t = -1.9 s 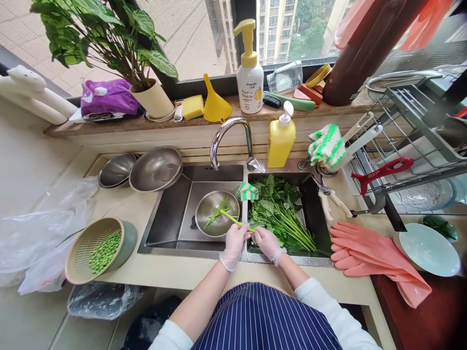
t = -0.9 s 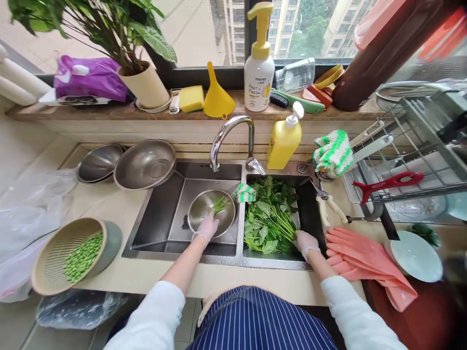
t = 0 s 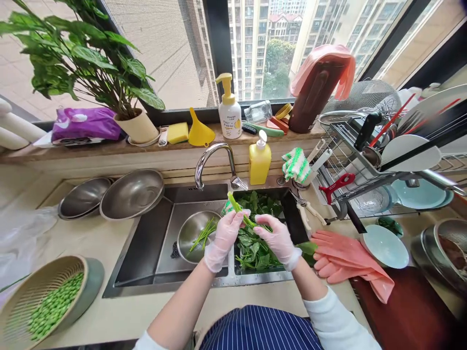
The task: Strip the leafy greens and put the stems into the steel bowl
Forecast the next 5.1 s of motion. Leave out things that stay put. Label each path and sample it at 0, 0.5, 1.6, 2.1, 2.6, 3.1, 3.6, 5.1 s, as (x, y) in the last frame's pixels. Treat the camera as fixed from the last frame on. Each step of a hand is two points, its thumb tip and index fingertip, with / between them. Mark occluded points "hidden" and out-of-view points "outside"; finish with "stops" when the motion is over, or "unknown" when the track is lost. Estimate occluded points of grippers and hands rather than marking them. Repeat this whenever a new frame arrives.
leafy green stalk: (247, 220) (241, 228) (241, 232) (237, 234) (234, 233) (230, 234) stops
left hand: (247, 213)/(250, 213) (244, 224)/(243, 223) (247, 232)/(246, 231) (237, 222)/(234, 228) (227, 221)/(226, 227) (214, 224)/(216, 229) (227, 222)/(228, 230) (237, 227)/(234, 231)
right hand: (256, 227)/(256, 222) (247, 232)/(245, 235) (249, 230)/(242, 232) (247, 238)/(244, 242) (259, 228)/(256, 233) (249, 241)/(248, 246) (243, 242)/(243, 246) (250, 240)/(250, 247)

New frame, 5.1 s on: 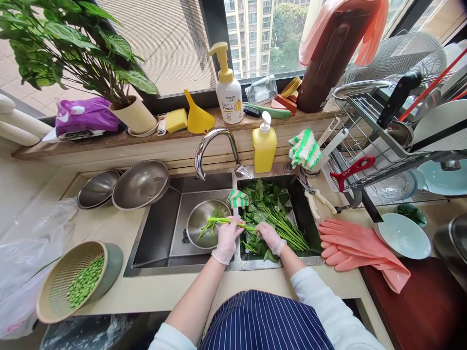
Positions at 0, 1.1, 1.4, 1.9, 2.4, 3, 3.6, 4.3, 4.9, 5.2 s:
leafy green stalk: (233, 223) (235, 223) (235, 223) (248, 225) (246, 221) (252, 221) (211, 216) hidden hidden hidden
leafy green stalk: hidden hidden hidden hidden hidden hidden hidden (279, 229) (240, 212) (239, 214)
left hand: (241, 216)/(238, 220) (246, 218)/(242, 222) (246, 219)/(243, 222) (259, 234)/(257, 233) (257, 230)/(254, 235) (261, 229)/(258, 235) (215, 223)/(216, 225) (269, 228)/(275, 224) (247, 209)/(249, 209) (248, 213)/(249, 213)
right hand: (255, 228)/(256, 235) (249, 229)/(248, 235) (257, 223)/(257, 229) (262, 216)/(257, 219) (261, 218)/(258, 221) unknown

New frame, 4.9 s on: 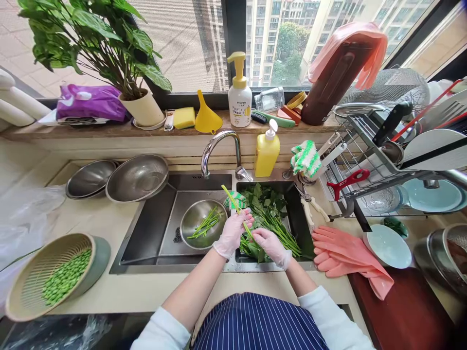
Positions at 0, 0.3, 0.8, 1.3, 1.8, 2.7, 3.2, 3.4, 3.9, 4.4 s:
leafy green stalk: (239, 213) (238, 214) (234, 216) (234, 218) (233, 218) (233, 216) (233, 221) (228, 224) (208, 220) hidden
left hand: (248, 211)/(249, 210) (248, 214)/(248, 215) (247, 220)/(248, 214) (244, 216)/(243, 215) (244, 217)/(243, 222) (247, 221)/(245, 225) (247, 231)/(246, 225) (250, 231)/(248, 225) (211, 234)/(209, 224) (263, 250)/(274, 245)
right hand: (252, 234)/(251, 237) (252, 235)/(250, 242) (256, 232)/(257, 237) (254, 239)/(255, 245) (257, 227)/(252, 233) (250, 232)/(248, 239) (249, 238)/(247, 246) (251, 234)/(248, 240) (258, 233)/(256, 228) (282, 239)/(281, 238)

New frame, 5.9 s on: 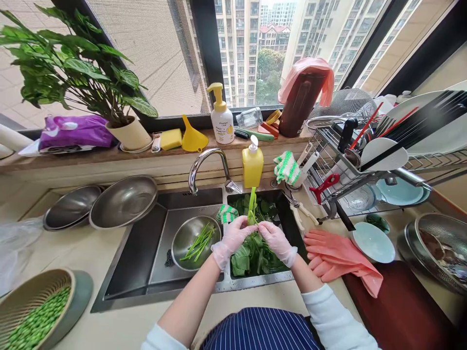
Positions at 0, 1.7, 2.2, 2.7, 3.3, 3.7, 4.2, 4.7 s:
leafy green stalk: (252, 212) (240, 218) (240, 220) (237, 226) (235, 228) (232, 226) (235, 224) (230, 229)
left hand: (257, 226)/(256, 219) (244, 217)/(244, 213) (245, 215)/(244, 215) (240, 214)/(240, 216) (234, 220)/(238, 220) (237, 227)/(237, 228) (242, 230)/(242, 228) (236, 223)/(234, 226)
right hand: (259, 226)/(256, 230) (247, 220)/(244, 226) (242, 230)/(243, 229) unknown

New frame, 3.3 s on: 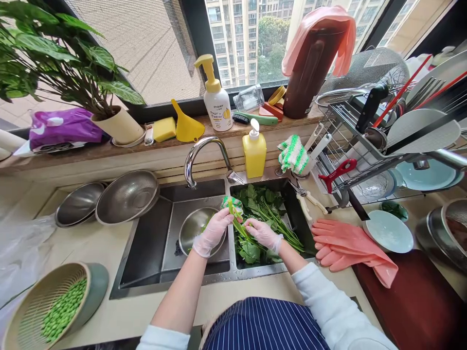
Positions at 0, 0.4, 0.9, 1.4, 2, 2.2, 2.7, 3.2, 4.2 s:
leafy green stalk: (238, 222) (236, 219) (238, 217) (234, 221) (235, 222) (231, 221) (224, 218) (216, 219) (215, 223)
left hand: (237, 215)/(241, 214) (241, 221)/(240, 221) (245, 223)/(246, 220) (239, 216)/(237, 219) (246, 226)/(244, 229) (242, 224)/(240, 225) (237, 220)/(236, 221) (232, 221)/(231, 222) (238, 230)/(235, 230)
right hand: (247, 226)/(243, 229) (252, 229)/(252, 233) (246, 227)/(242, 228) (257, 225)/(254, 231) (258, 229)/(254, 235) (261, 227)/(258, 233) (250, 234)/(247, 238) (257, 229)/(255, 237) (252, 235)/(253, 242)

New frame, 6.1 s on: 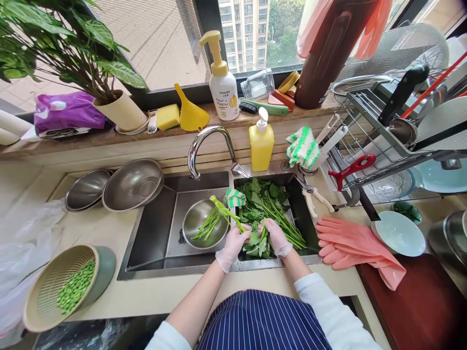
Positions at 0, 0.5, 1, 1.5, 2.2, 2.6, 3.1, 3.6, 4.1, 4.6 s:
leafy green stalk: (230, 215) (206, 208) (203, 220) hidden hidden hidden hidden hidden hidden hidden
leafy green stalk: hidden hidden hidden (278, 222) (251, 203) (244, 208) (241, 215) (239, 217) stops
left hand: (253, 231)/(251, 231) (218, 231)/(219, 227) (197, 240)/(196, 231) (246, 223)/(251, 215) (254, 200)/(255, 199) (250, 209)/(249, 208) (244, 208)/(242, 211) (239, 207)/(236, 211) (236, 211)/(233, 215) (239, 213)/(238, 213)
right hand: (263, 218)/(261, 225) (276, 211)/(272, 215) (288, 232)/(288, 235) (288, 229)/(289, 229) (269, 213)/(266, 203) (253, 216)/(253, 220) (252, 226)/(252, 226) (257, 220)/(259, 226) (257, 220)/(257, 225) (256, 227)/(257, 233)

